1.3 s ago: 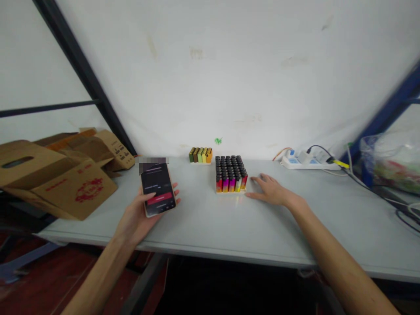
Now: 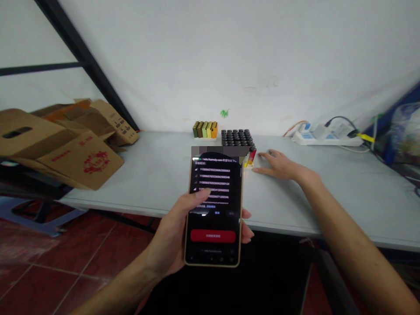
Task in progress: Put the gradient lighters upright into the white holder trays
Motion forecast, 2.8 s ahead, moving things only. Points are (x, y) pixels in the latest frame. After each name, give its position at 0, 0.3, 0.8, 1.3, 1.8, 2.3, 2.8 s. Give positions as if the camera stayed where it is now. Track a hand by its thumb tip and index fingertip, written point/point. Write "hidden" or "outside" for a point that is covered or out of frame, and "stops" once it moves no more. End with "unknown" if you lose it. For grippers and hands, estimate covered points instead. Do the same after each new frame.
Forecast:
smartphone: (214, 208) (215, 210) (220, 212) (208, 202) (168, 166) (155, 159) (153, 166)
left hand: (210, 189)/(246, 215) (215, 191)/(243, 211) (244, 215)/(242, 212) (211, 191)/(226, 198) (158, 156)/(178, 158) (149, 156)/(161, 151) (158, 174)/(163, 159)

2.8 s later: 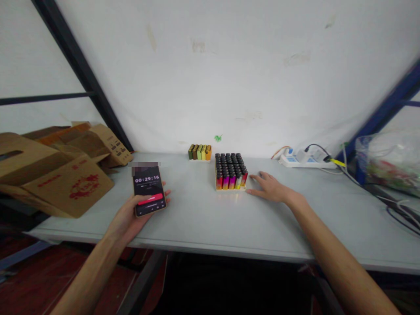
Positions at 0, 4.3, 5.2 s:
smartphone: (148, 190) (157, 172) (157, 172)
batch of gradient lighters: (229, 158) (231, 155) (245, 159)
left hand: (153, 199)/(158, 182) (219, 171)/(216, 161) (227, 190)/(223, 170)
right hand: (247, 190)/(249, 178) (240, 153)/(232, 152) (233, 154)/(238, 152)

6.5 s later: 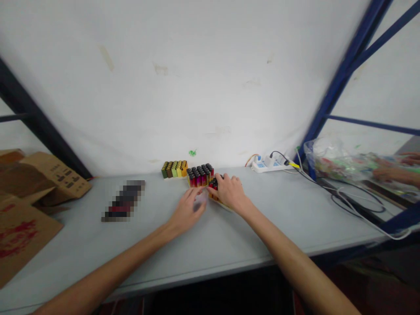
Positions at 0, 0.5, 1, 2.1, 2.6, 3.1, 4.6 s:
white lighter holder tray: (221, 200) (229, 194) (232, 194) (228, 193) stops
batch of gradient lighters: (220, 189) (236, 187) (240, 189) (241, 189) (242, 189) (242, 190) (247, 189)
left hand: (205, 202)/(205, 188) (239, 201)/(225, 174) (240, 203)/(231, 176) (239, 205)/(226, 175) stops
right hand: (207, 187)/(217, 178) (225, 172)/(229, 179) (232, 174)/(234, 178) (241, 173)/(237, 179) (243, 175)/(243, 182) (236, 180)/(235, 182) (230, 187)/(225, 188)

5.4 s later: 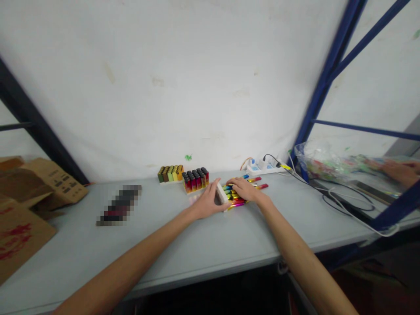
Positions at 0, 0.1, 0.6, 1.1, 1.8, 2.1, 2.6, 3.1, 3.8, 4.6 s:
white lighter holder tray: (222, 195) (222, 195) (221, 194) (217, 197) (211, 198) (201, 202) (192, 212) (171, 195) (167, 195) (167, 195)
white lighter holder tray: (197, 188) (197, 188) (197, 188) (197, 188) (197, 188) (197, 188) (197, 188) (197, 188) (198, 186) (196, 207)
batch of gradient lighters: (196, 179) (196, 179) (196, 179) (196, 179) (196, 179) (196, 179) (196, 179) (196, 179) (197, 178) (196, 198)
left hand: (231, 204)/(222, 179) (231, 204)/(222, 179) (231, 205)/(221, 178) (227, 208)/(219, 179) (220, 208)/(212, 180) (212, 213)/(204, 186) (187, 229)/(187, 208) (166, 204)/(162, 200) (197, 190)/(194, 172) (186, 210)/(191, 177)
right hand: (232, 185)/(226, 185) (233, 185)/(227, 185) (225, 187)/(220, 184) (228, 187)/(223, 186) (222, 194)/(220, 195) (222, 190)/(218, 189) (214, 202)/(212, 197) (218, 195)/(217, 188) (215, 202)/(214, 189) (182, 196)/(184, 179)

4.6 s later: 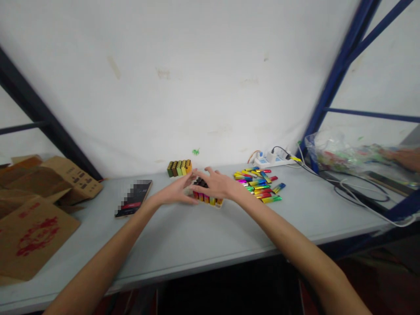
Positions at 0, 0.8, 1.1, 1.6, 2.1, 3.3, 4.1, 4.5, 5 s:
white lighter holder tray: (209, 200) (222, 194) (225, 195) (225, 190) stops
batch of gradient lighters: (208, 192) (228, 185) (229, 186) (237, 189) hidden (242, 188) (248, 189) (247, 190) (249, 193)
left hand: (198, 203)/(200, 171) (230, 206)/(214, 173) (232, 205)/(216, 172) (231, 202)/(227, 174) (232, 202)/(222, 171) stops
right hand: (193, 190)/(194, 173) (215, 172)/(223, 174) (216, 172)/(224, 173) (225, 171)/(224, 167) unknown

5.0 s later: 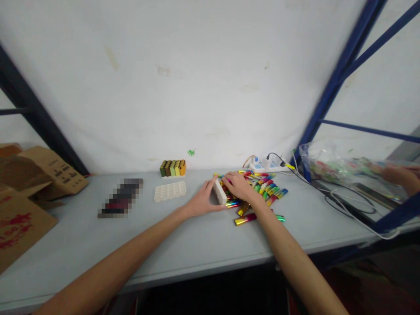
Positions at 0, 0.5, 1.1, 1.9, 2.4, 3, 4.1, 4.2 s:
left hand: (227, 208)/(219, 175) (226, 207)/(219, 174) (225, 208)/(218, 176) (225, 208)/(219, 178) (224, 207)/(217, 177) (223, 205)/(219, 178) (220, 205)/(218, 180) (219, 205)/(217, 180)
right hand: (223, 179)/(224, 184) (219, 183)/(219, 187) (219, 183)/(220, 185) (219, 185)/(218, 184) (219, 183)/(222, 183) (217, 186)/(215, 183) (217, 192)/(213, 182) (216, 190)/(213, 183)

